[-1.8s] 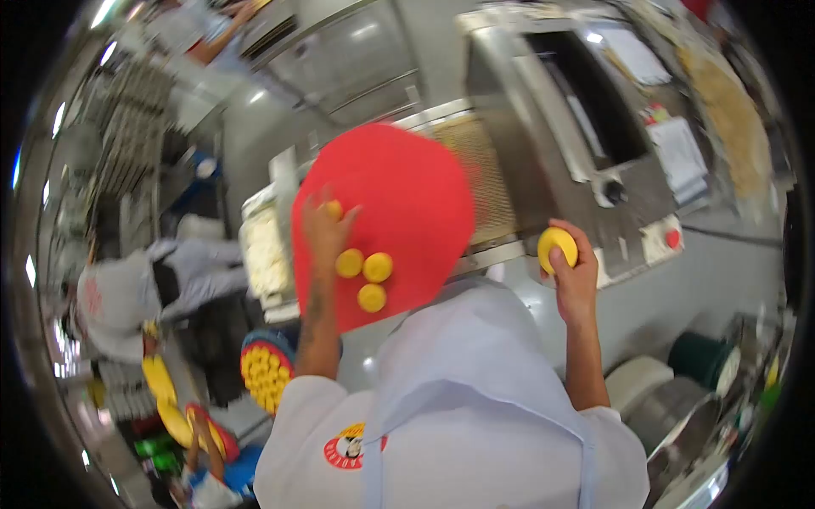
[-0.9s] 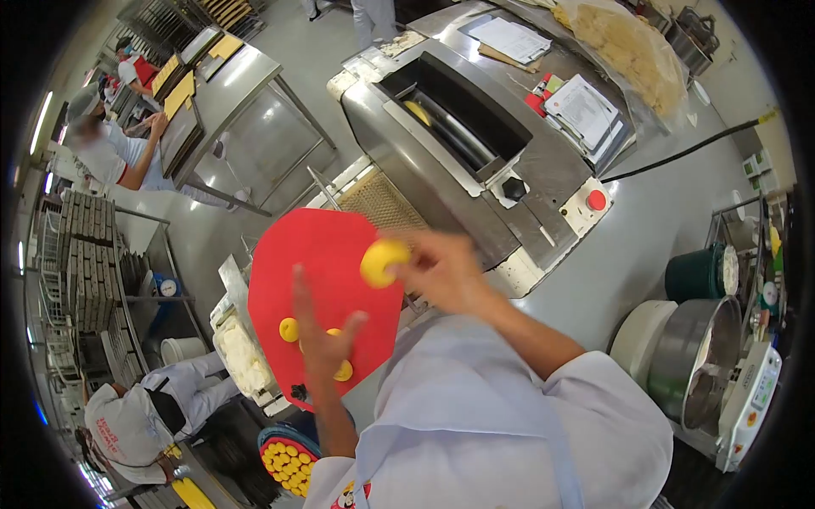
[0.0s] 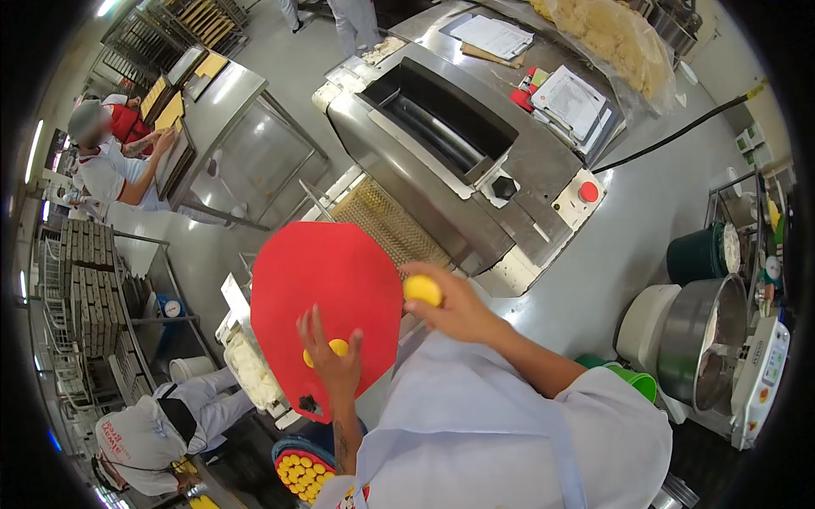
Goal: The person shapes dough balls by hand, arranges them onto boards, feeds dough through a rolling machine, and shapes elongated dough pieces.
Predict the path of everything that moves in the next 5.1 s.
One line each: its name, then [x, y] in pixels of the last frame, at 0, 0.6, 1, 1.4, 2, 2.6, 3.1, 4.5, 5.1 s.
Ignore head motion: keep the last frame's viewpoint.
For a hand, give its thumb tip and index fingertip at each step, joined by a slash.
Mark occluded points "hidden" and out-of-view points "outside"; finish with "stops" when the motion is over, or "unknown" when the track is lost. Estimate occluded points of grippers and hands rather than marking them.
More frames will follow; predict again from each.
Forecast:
empty red plastic board: [326, 305] [326, 305] [326, 305] [326, 305] [326, 305] [326, 305] [326, 305] [308, 330] [306, 328]
yellow dough ball: [423, 291] [593, 38] [445, 30] [404, 118] hidden hidden hidden hidden hidden
yellow dough ball: [311, 376] [285, 373] [317, 357] [373, 327] [450, 161] hidden hidden hidden hidden
yellow dough ball: [337, 349] [337, 349] [336, 373] [382, 358] [321, 376] [509, 147] [404, 116] hidden hidden
yellow dough ball: [311, 358] [311, 358] [311, 358] [311, 358] [313, 349] [347, 361] [403, 305] hidden hidden
left hand: [352, 332]/[322, 311] [275, 376]/[276, 358] [350, 371]/[329, 362] [357, 333]/[337, 304] [310, 350]/[304, 353] [316, 328]/[350, 318] [412, 317]/[378, 279] [297, 381]/[308, 386] [247, 412]/[249, 411]
right hand: [411, 304]/[404, 269] [589, 42]/[607, 7] [430, 42]/[452, 16] [370, 331]/[348, 301] [449, 236]/[452, 209] [517, 153]/[519, 106] [421, 286]/[410, 256] [395, 331]/[410, 336] [251, 452]/[255, 441]

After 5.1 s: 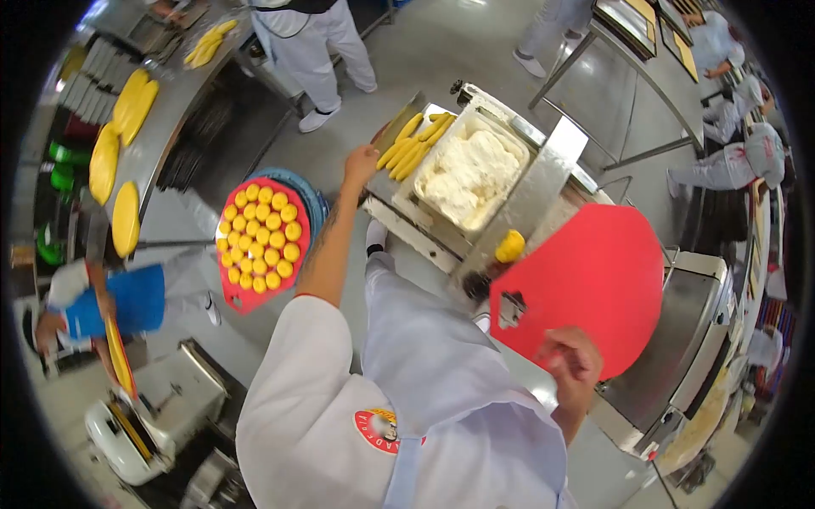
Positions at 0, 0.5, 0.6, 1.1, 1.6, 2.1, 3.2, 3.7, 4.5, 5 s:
bunch of yellow dough rolls: [402, 157] [410, 154] [411, 149] [334, 126] [321, 134] [364, 129] [413, 59] [477, 125] [469, 167] [246, 134]
bunch of yellow dough rolls: hidden hidden hidden [399, 142] [399, 145] [401, 146] [623, 120] [515, 162] [476, 188] [282, 90]
left hand: [378, 153]/[373, 152] [405, 160]/[390, 146] [409, 162]/[398, 151] [339, 127]/[339, 124] [322, 132]/[324, 132] [368, 134]/[366, 126] [415, 74]/[407, 32] [466, 129]/[478, 114] [455, 187]/[458, 182] [228, 128]/[235, 129]
right hand: [551, 358]/[547, 338] [386, 158]/[401, 163] [397, 153]/[413, 161] [387, 145]/[393, 153] [382, 147]/[390, 158] [389, 149]/[397, 159] [610, 155]/[621, 161] [514, 176]/[524, 164] [475, 215]/[478, 199] [291, 93]/[294, 87]

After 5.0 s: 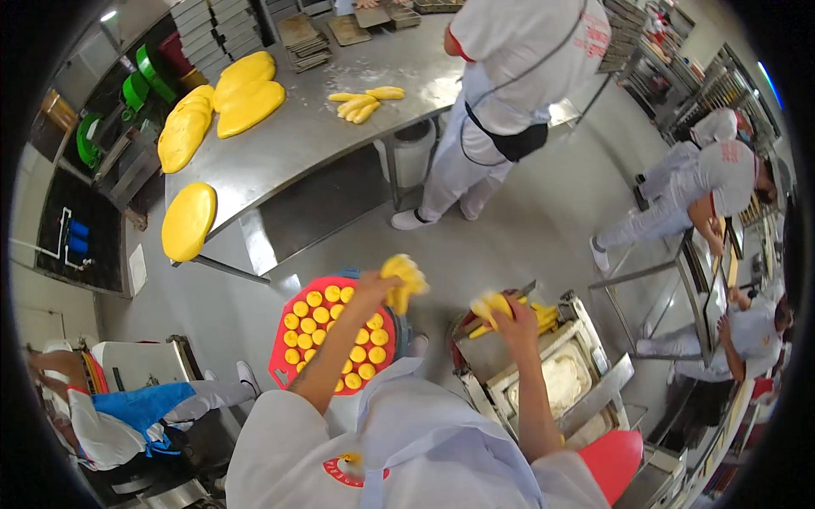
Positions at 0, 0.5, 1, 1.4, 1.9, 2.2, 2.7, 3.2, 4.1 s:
bunch of yellow dough rolls: [402, 280] [347, 84] hidden hidden hidden hidden hidden hidden hidden
bunch of yellow dough rolls: [493, 308] [374, 76] hidden hidden hidden hidden hidden hidden hidden
bunch of yellow dough rolls: [544, 317] [544, 317] [544, 317] [546, 316] [546, 343] [554, 381] [554, 416] [618, 356] [548, 376]
small bunch of yellow dough rolls: hidden hidden hidden hidden hidden [562, 390] [559, 423] [636, 426] [567, 415]
left hand: [400, 281]/[401, 277] [336, 181]/[347, 188] [526, 337]/[524, 321] [542, 332]/[537, 310] [550, 344]/[542, 343] [554, 372]/[547, 372] [552, 420]/[554, 409] [598, 377]/[616, 348] [538, 378]/[541, 368]
right hand: [496, 312]/[495, 300] [444, 188]/[434, 190] [526, 423]/[520, 419] [509, 439]/[506, 437] [537, 353]/[543, 350] [559, 396]/[561, 389] [562, 430]/[563, 421] [627, 429]/[636, 430] [565, 413]/[570, 406]

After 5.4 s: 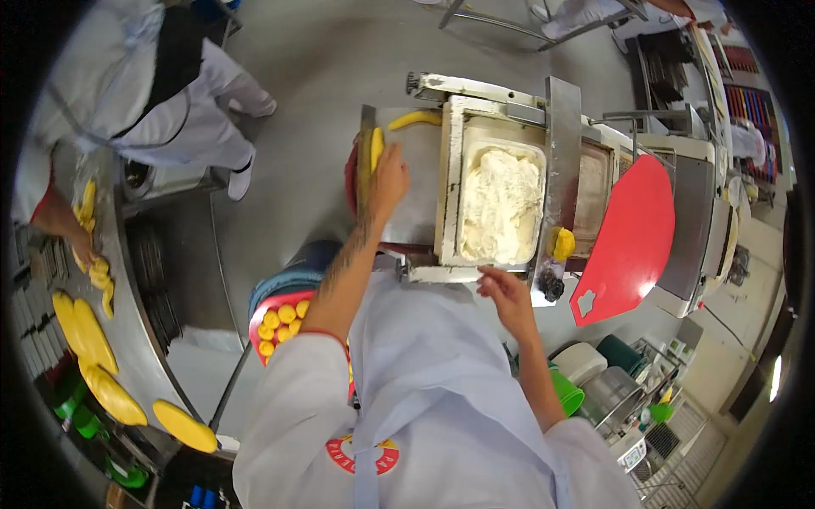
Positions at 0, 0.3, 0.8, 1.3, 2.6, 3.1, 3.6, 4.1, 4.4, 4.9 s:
empty red plastic board: [630, 239] [630, 239] [630, 239] [630, 239] [630, 239] [630, 239] [630, 239] [630, 239] [630, 239] [670, 257]
small bunch of yellow dough rolls: [377, 149] [377, 149] [380, 145] [371, 177] [455, 259] [79, 324] hidden hidden hidden hidden
left hand: [404, 162]/[399, 142] [407, 131]/[406, 119] [390, 163]/[374, 157] [368, 175]/[370, 168] [456, 270]/[457, 265] [101, 327]/[86, 335] [364, 383]/[365, 377] [379, 344]/[383, 345] [377, 330]/[385, 339] [456, 377]/[459, 374]
right hand: [485, 281]/[480, 272] [496, 319]/[493, 308] [389, 245]/[400, 224] [366, 202]/[377, 197] [529, 253]/[524, 241] [95, 335]/[83, 298] [455, 302]/[457, 304] [502, 357]/[502, 357] [584, 326]/[570, 322] [691, 345]/[691, 340]

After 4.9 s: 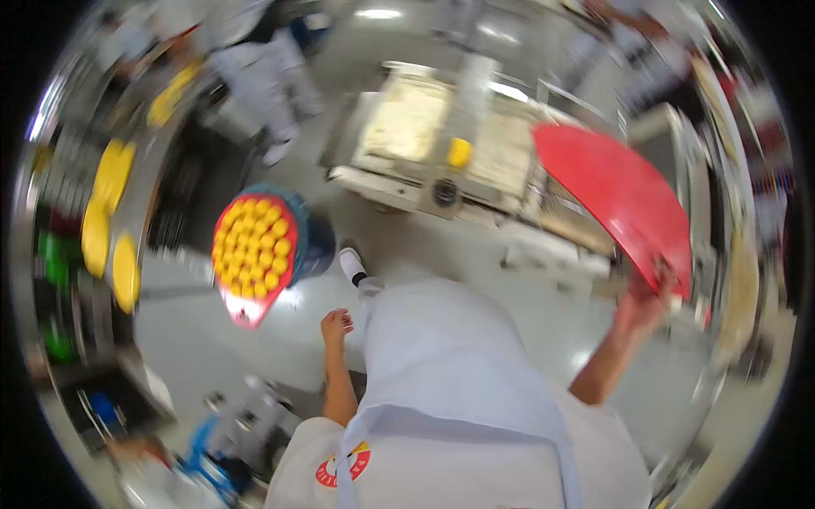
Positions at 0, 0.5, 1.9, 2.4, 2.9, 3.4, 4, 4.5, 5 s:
empty red plastic board: [624, 204] [519, 82] hidden hidden hidden hidden hidden hidden hidden
red board loaded with dough balls: [252, 251] [252, 251] [252, 251] [252, 251] [269, 246] [270, 247] [278, 242] [299, 234] [428, 189]
left hand: [340, 310]/[346, 311] [423, 369]/[428, 359] outside [327, 416]/[329, 406] [248, 313]/[259, 316] [235, 308]/[247, 311] [232, 300]/[243, 305] [214, 279]/[221, 282] [255, 184]/[258, 196]
right hand: [670, 279]/[666, 269] [611, 204]/[587, 183] [432, 294]/[429, 291] [407, 318]/[408, 321] [289, 190]/[292, 187] [294, 194]/[298, 193] [312, 189]/[316, 191] [366, 190]/[368, 191] [562, 197]/[555, 195]

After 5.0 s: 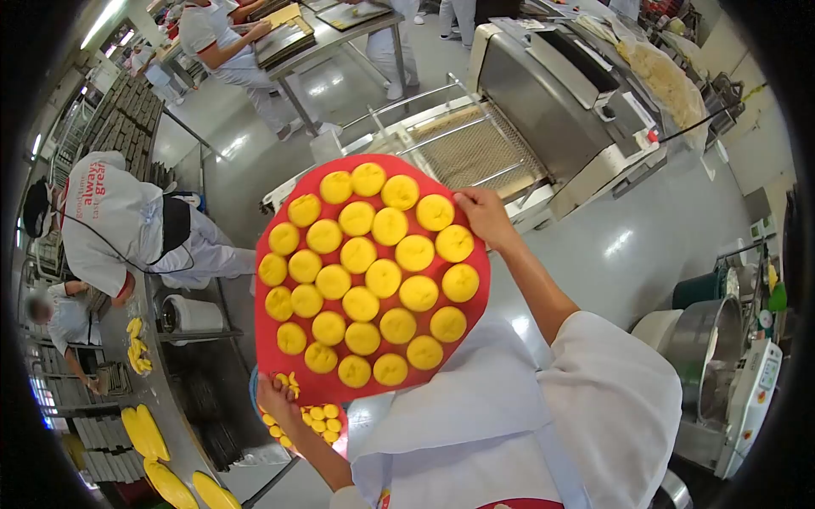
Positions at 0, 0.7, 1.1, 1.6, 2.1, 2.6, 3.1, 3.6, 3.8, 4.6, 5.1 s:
red board loaded with dough balls: [371, 276] [448, 187] stops
irregular yellow dough scrap: [373, 219] [373, 219] [373, 219] [361, 228] [343, 277] [458, 250] [325, 286] [346, 273] [355, 250] [257, 275] [375, 274]
left hand: [260, 373]/[269, 379] [379, 268]/[390, 269] [380, 274]/[390, 274] [360, 228]/[358, 219] [365, 292]/[364, 250] [462, 246]/[458, 238] [306, 275]/[311, 272] [355, 268]/[349, 262] [353, 234]/[354, 225] [253, 263]/[251, 260] [371, 264]/[379, 262]
right hand: [457, 198]/[452, 198] [509, 111]/[500, 109] [489, 120]/[482, 113] [379, 208]/[375, 193] [352, 278]/[342, 265] [477, 238]/[468, 234] [412, 185]/[403, 177] [397, 191]/[390, 189] [388, 188]/[379, 179] [498, 183]/[499, 181] [416, 213]/[406, 213]

